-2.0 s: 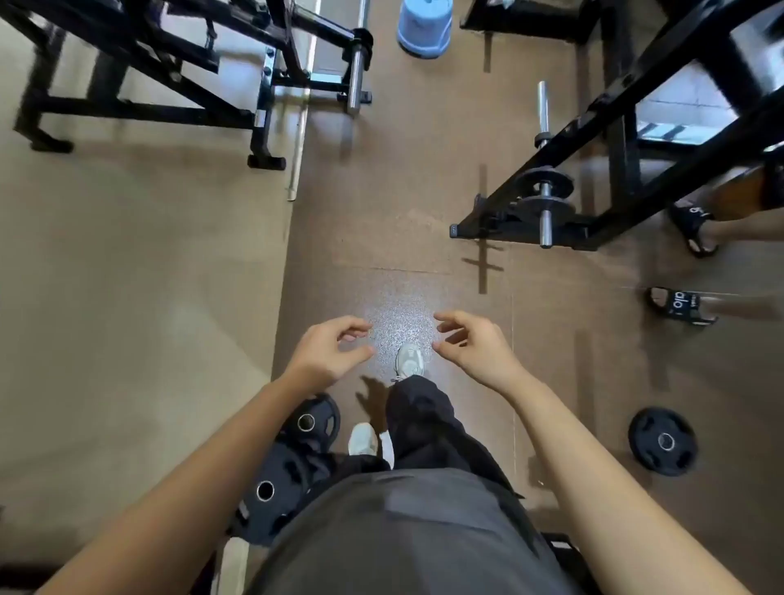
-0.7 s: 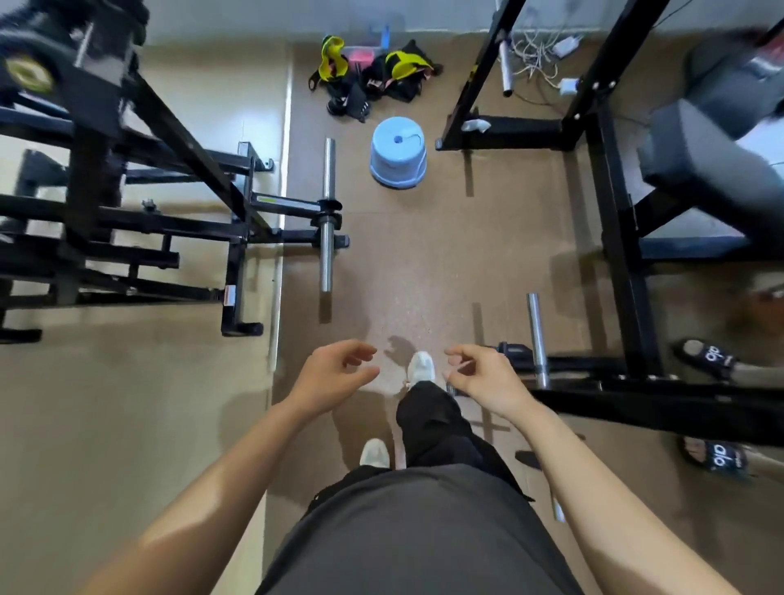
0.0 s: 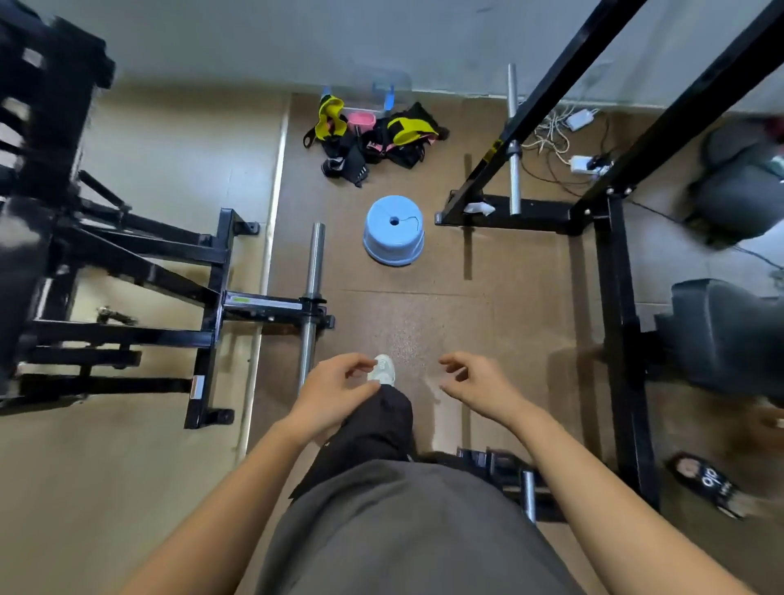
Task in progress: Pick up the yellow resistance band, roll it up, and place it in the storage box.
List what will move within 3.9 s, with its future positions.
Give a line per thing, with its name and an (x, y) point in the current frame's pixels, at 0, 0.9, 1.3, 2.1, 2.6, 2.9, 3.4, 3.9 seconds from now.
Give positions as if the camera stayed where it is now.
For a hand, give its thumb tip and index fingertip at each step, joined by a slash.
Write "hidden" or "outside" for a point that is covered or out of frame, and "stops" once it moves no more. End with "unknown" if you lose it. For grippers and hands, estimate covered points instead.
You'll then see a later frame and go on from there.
yellow band with black velcro: (412, 129) (412, 129) (412, 129) (412, 129) (411, 128) (406, 119) (407, 82) (375, 70)
left hand: (375, 384)/(378, 366) (389, 104)/(388, 94) (349, 30)/(350, 25) (359, 23)/(357, 23) (367, 107)/(365, 104) (390, 114)/(391, 104) (394, 84)/(394, 84) (357, 60)/(353, 62)
right hand: (440, 383)/(439, 362) (439, 110)/(433, 102) (398, 24)/(398, 20) (401, 22)/(400, 22) (396, 127)/(396, 122) (406, 108)/(405, 102) (406, 64)/(404, 63) (397, 63)/(401, 62)

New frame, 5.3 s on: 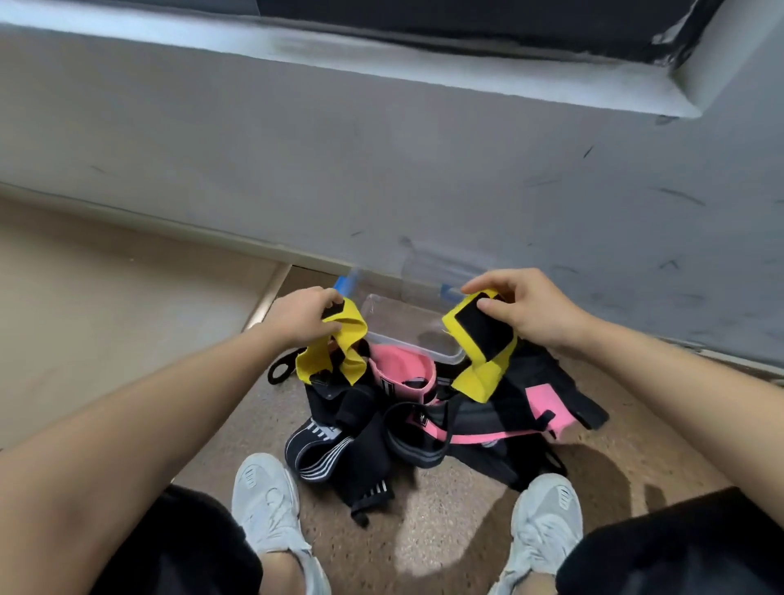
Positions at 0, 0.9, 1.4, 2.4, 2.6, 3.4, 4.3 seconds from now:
yellow band with black velcro: (483, 343) (483, 339) (499, 207) (492, 200) (513, 211) (451, 224) (472, 218)
yellow band with black velcro: (334, 342) (358, 313) (404, 238) (436, 272) (435, 267) (432, 300) (448, 304)
left hand: (343, 323)/(341, 298) (384, 282)/(367, 273) (435, 251)/(443, 175) (409, 296)/(410, 281) (403, 282)/(411, 257) (436, 290)/(446, 246) (437, 273)/(450, 262)
right hand: (481, 301)/(464, 293) (493, 310)/(483, 293) (466, 254)/(505, 169) (483, 217)/(500, 155) (503, 216)/(525, 161) (458, 254)/(447, 185) (470, 268)/(479, 165)

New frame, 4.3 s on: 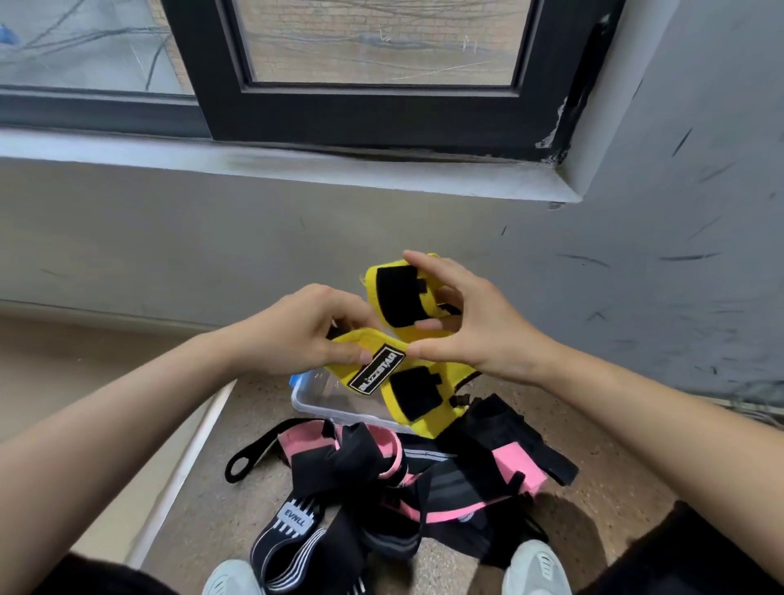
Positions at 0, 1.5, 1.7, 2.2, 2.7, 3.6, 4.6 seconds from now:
yellow band with black velcro: (404, 301) (386, 306) (384, 306) (381, 309) (387, 311) (436, 380) (419, 418)
yellow band with black velcro: (398, 378) (383, 377) (381, 377) (387, 388) (390, 392) (424, 380) (419, 418)
left hand: (377, 354)/(388, 343) (377, 301)/(373, 297) (378, 296)/(362, 297) (384, 293)/(381, 288) (385, 304)/(381, 289) (394, 341)/(385, 342) (390, 317)/(390, 322)
right hand: (405, 347)/(403, 257) (413, 293)/(397, 269) (411, 290)/(401, 265) (400, 320)/(394, 276) (412, 298)/(406, 289) (456, 312)/(415, 292) (394, 352)/(381, 300)

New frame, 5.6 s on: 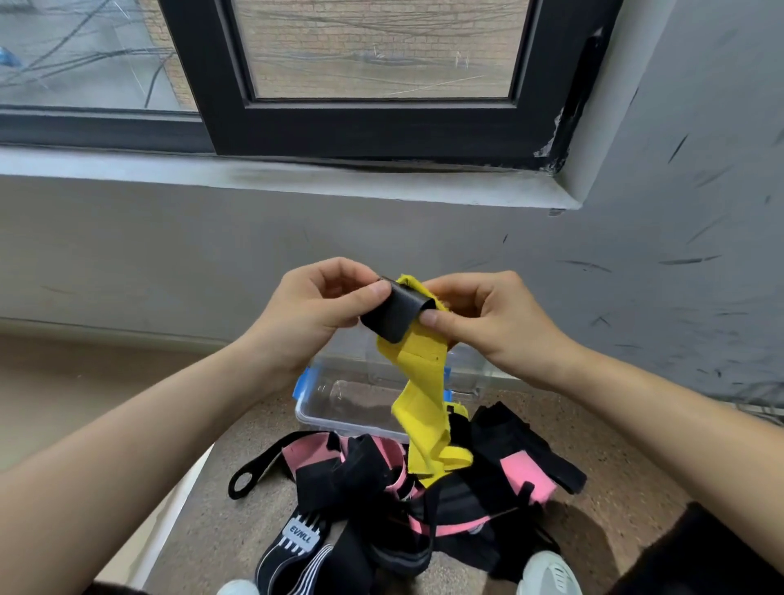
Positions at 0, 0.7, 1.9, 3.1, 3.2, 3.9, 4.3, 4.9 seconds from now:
yellow band with black velcro: (423, 374) (415, 368) (410, 373) (435, 358) (436, 359) (415, 355) (414, 356) (426, 350)
yellow band with black velcro: (423, 374) (415, 368) (410, 373) (435, 358) (436, 359) (415, 355) (414, 356) (426, 350)
left hand: (389, 294)/(378, 285) (392, 300)/(391, 281) (410, 311)/(406, 281) (433, 325)/(420, 255) (442, 325)/(431, 273) (414, 294)/(406, 254) (413, 293)/(404, 243) (405, 311)/(412, 278)
right hand: (425, 317)/(410, 298) (422, 306)/(409, 258) (418, 324)/(421, 298) (457, 304)/(444, 272) (457, 306)/(447, 271) (448, 287)/(418, 272) (438, 269)/(409, 271) (442, 293)/(427, 265)

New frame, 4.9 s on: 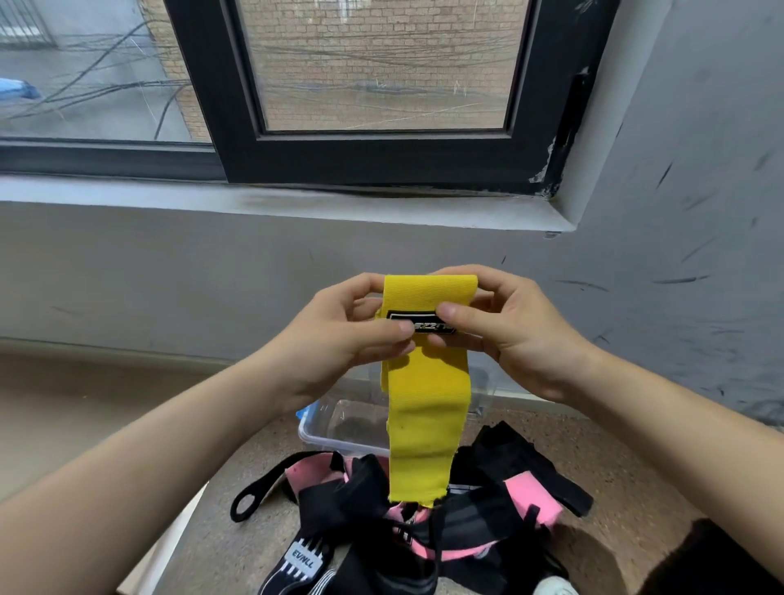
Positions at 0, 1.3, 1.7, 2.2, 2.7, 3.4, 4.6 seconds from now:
yellow band with black velcro: (429, 368) (433, 361) (429, 366) (427, 366) (430, 363) (423, 356) (413, 340)
yellow band with black velcro: (429, 368) (433, 361) (429, 366) (427, 366) (430, 363) (423, 356) (413, 340)
left hand: (409, 331)/(414, 299) (417, 346)/(404, 277) (419, 320)/(419, 303) (416, 321)/(404, 281) (425, 295)/(421, 297) (414, 324)/(395, 268) (416, 343)/(403, 287)
right hand: (443, 313)/(428, 287) (444, 330)/(435, 293) (439, 339)/(436, 292) (454, 281)/(414, 294) (453, 317)/(437, 271) (437, 301)/(406, 299) (431, 325)/(416, 290)

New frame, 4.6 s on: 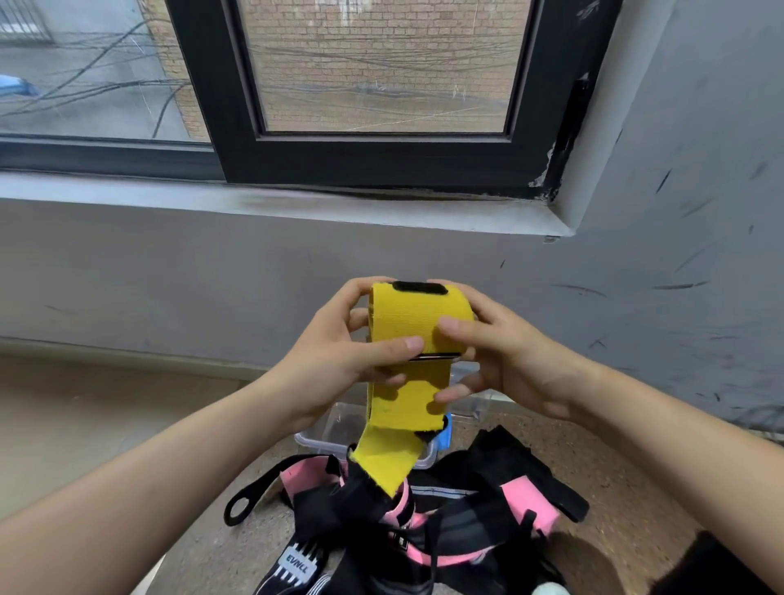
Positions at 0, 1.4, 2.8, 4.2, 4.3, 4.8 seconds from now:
yellow band with black velcro: (412, 343) (414, 335) (427, 335) (380, 380) (366, 386) (353, 394)
yellow band with black velcro: (412, 343) (414, 335) (427, 335) (380, 380) (366, 386) (353, 394)
left hand: (416, 347)/(402, 290) (411, 332)/(407, 298) (423, 344)/(406, 302) (379, 387)/(365, 356) (365, 385)/(360, 360) (356, 393)/(333, 377)
right hand: (430, 329)/(416, 293) (451, 301)/(412, 310) (440, 323)/(433, 287) (385, 395)/(396, 364) (368, 398)/(390, 375) (357, 398)/(361, 375)

